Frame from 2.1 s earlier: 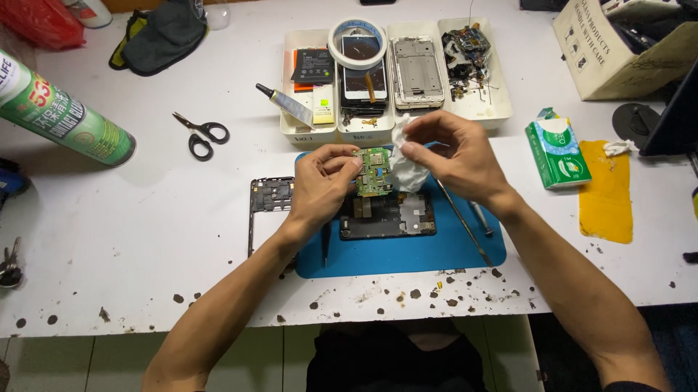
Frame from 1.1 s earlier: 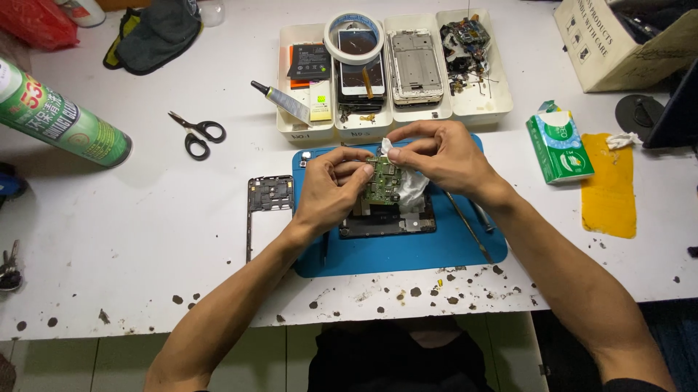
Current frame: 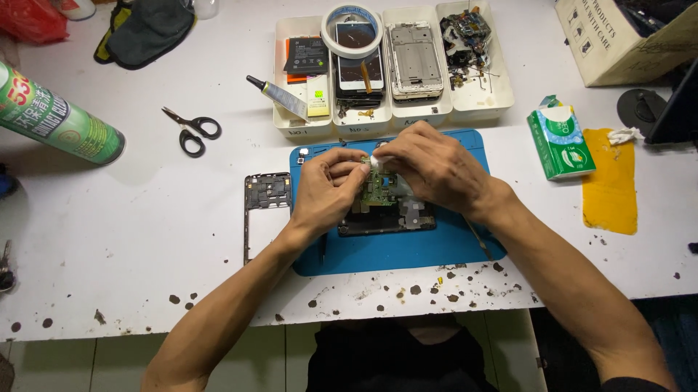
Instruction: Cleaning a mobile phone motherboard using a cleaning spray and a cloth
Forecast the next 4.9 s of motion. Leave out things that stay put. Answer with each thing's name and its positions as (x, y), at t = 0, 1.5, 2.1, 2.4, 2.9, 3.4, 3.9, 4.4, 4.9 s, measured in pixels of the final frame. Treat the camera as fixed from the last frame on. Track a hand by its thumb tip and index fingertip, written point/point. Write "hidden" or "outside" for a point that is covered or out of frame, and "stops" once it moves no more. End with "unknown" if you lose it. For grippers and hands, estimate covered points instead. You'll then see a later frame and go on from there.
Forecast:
green phone motherboard: (378, 185) (374, 176) (376, 178) (374, 177) (377, 178) (381, 181) (400, 162) (396, 156) (402, 157)
white cleaning tissue: (382, 163) (407, 176) (403, 164) (405, 162) (400, 161) (406, 173) (427, 150) (423, 145) (429, 152)
green contact cleaner spray can: (47, 115) (47, 115) (47, 115) (47, 115) (47, 115) (47, 115) (47, 115) (22, 101) (10, 80)
left hand: (366, 169)/(369, 154) (362, 165)/(362, 151) (364, 166)/(364, 151) (362, 165)/(362, 150) (364, 166)/(365, 150) (367, 170)/(369, 154) (135, 154)/(96, 165) (110, 140)/(48, 147) (87, 124)/(26, 123)
right hand: (388, 159)/(377, 149) (389, 158)/(386, 138) (381, 164)/(379, 143) (385, 161)/(384, 141) (377, 164)/(383, 136) (384, 170)/(387, 153) (398, 149)/(405, 137) (395, 142)/(395, 128) (401, 143)/(400, 133)

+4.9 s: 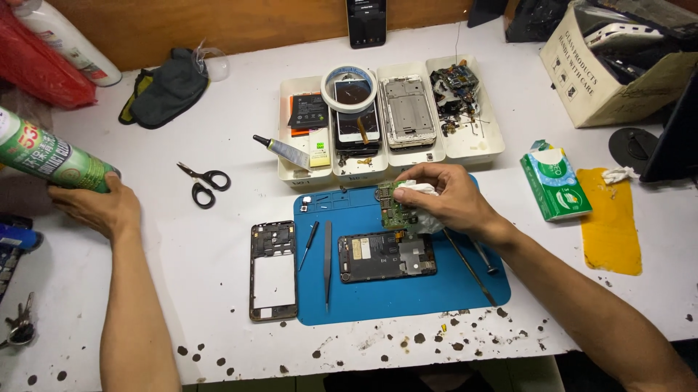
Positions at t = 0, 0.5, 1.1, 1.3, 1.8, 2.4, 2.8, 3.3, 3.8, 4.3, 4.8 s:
green phone motherboard: (397, 207) (396, 209) (391, 222) (387, 229) (385, 234) (386, 231) (378, 232) (383, 242) (385, 248) (378, 236) (379, 243)
white cleaning tissue: (422, 201) (419, 198) (411, 201) (403, 206) (402, 212) (420, 226) (424, 190) (420, 206) (417, 221) (417, 218) (381, 220)
green contact cleaner spray can: (46, 156) (127, 155) stops
left hand: (109, 180)/(56, 184) (165, 202)/(139, 202) (374, 212)/(379, 205) (371, 217)/(376, 212) (372, 222)/(376, 219) (371, 220)/(373, 220) (364, 219)/(367, 218) (368, 229)/(372, 229) (372, 234)/(375, 234) (362, 228)/(366, 226) (365, 230)/(368, 229)
right hand: (395, 194)/(394, 184) (394, 197)/(395, 187) (387, 210)/(390, 196) (381, 214)/(383, 202) (380, 219)/(381, 208) (399, 206)/(389, 208) (411, 188)/(395, 176) (397, 220)/(386, 216) (396, 220)/(387, 210) (404, 214)/(399, 205) (394, 216)/(384, 220)

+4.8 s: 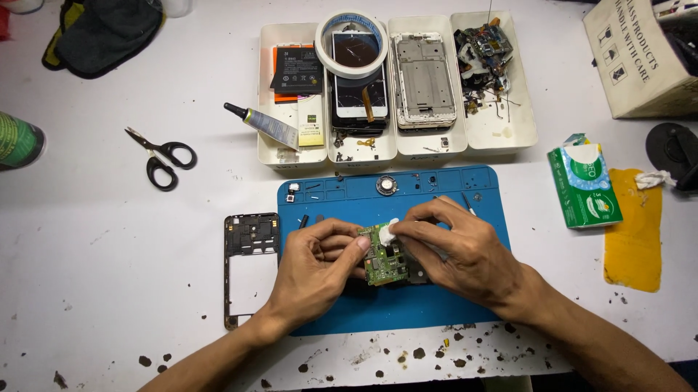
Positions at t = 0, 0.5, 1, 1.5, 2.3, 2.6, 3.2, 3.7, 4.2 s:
green phone motherboard: (383, 256) (378, 248) (387, 263) (390, 268) (390, 265) (390, 264) (387, 262) (390, 269) (392, 270)
white cleaning tissue: (388, 233) (386, 234) (384, 234) (381, 238) (398, 233) (396, 233) (426, 226) (398, 242) (402, 241)
left hand: (367, 240)/(370, 237) (363, 236)/(367, 231) (373, 244)/(376, 240) (376, 249)/(379, 245) (376, 247)/(378, 243) (376, 247)/(379, 241) (374, 247)/(377, 242) (376, 251)/(380, 245) (378, 252)/(383, 246)
right hand: (405, 228)/(392, 234) (405, 236)/(393, 243) (394, 230)/(383, 231) (398, 237)/(388, 241) (406, 239)/(396, 241) (406, 240)/(392, 241) (415, 222)/(404, 217) (392, 243)/(383, 241) (396, 241)/(386, 240)

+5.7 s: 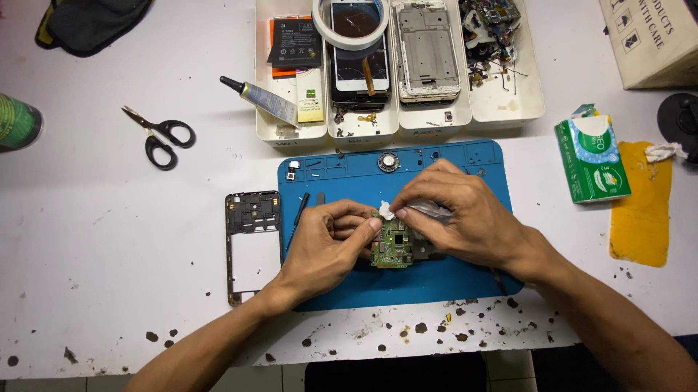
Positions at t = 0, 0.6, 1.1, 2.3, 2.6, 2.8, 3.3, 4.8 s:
green phone motherboard: (392, 241) (391, 237) (388, 236) (387, 231) (385, 229) (387, 230) (385, 225) (375, 213)
white cleaning tissue: (412, 210) (409, 205) (402, 208) (439, 193) (416, 209) (417, 205) (421, 211) (460, 193)
left hand: (378, 223)/(383, 218) (378, 222)/(381, 216) (373, 218)/(376, 213) (370, 215)/(373, 210) (370, 212)/(371, 207) (371, 215)/(373, 209) (370, 212)/(372, 206) (367, 217)/(363, 187)
right hand: (397, 211)/(390, 209) (400, 202)/(388, 195) (398, 209)/(387, 202) (422, 180)/(413, 171) (403, 206)/(393, 204) (402, 200)/(393, 199) (404, 205)/(396, 205) (448, 165)/(439, 155)

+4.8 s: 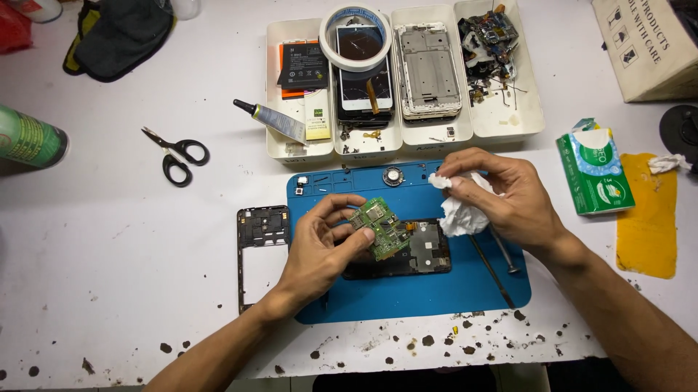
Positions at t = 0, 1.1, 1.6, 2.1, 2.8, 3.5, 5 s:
green phone motherboard: (380, 228) (383, 239) (389, 246) (391, 249) (390, 248) (390, 250) (385, 245)
white cleaning tissue: (461, 208) (409, 225) (408, 226) (402, 226) (402, 226) (399, 221) (404, 234)
left hand: (372, 232)/(368, 203) (380, 240)/(378, 211) (380, 246)/(382, 219) (380, 249)/(383, 223) (380, 248)/(382, 221) (382, 250)/(383, 224) (385, 245)/(389, 228)
right hand: (449, 182)/(440, 172) (416, 221)/(405, 216) (410, 226)/(399, 225) (411, 230)/(398, 235) (412, 228)/(397, 234) (413, 225)/(398, 232) (394, 226)/(380, 221)

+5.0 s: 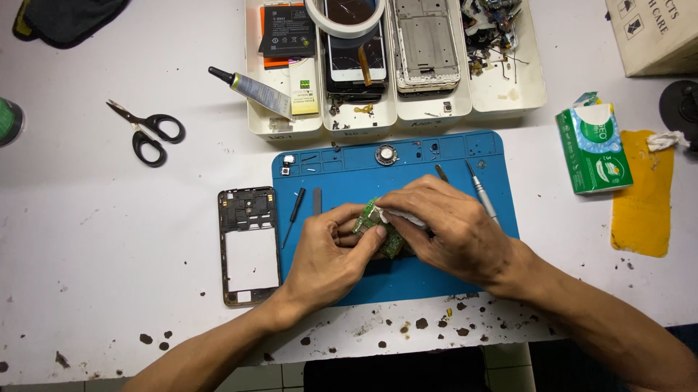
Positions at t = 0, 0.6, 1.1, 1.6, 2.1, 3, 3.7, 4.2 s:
white cleaning tissue: (401, 217) (403, 217) (400, 219) (414, 207) (406, 198) (386, 210) (387, 211) (378, 215)
left hand: (380, 229)/(384, 211) (381, 226)/(386, 208) (378, 227)/(385, 208) (376, 221)/(384, 203) (373, 219)/(377, 204) (381, 223)/(387, 206) (373, 229)/(376, 206) (369, 230)/(362, 187)
right hand: (390, 209)/(376, 204) (389, 211)/(379, 205) (387, 213)/(374, 209) (401, 211)/(391, 196) (395, 201)/(384, 191) (379, 204)/(370, 206) (377, 208)/(364, 212) (380, 214)/(369, 217)

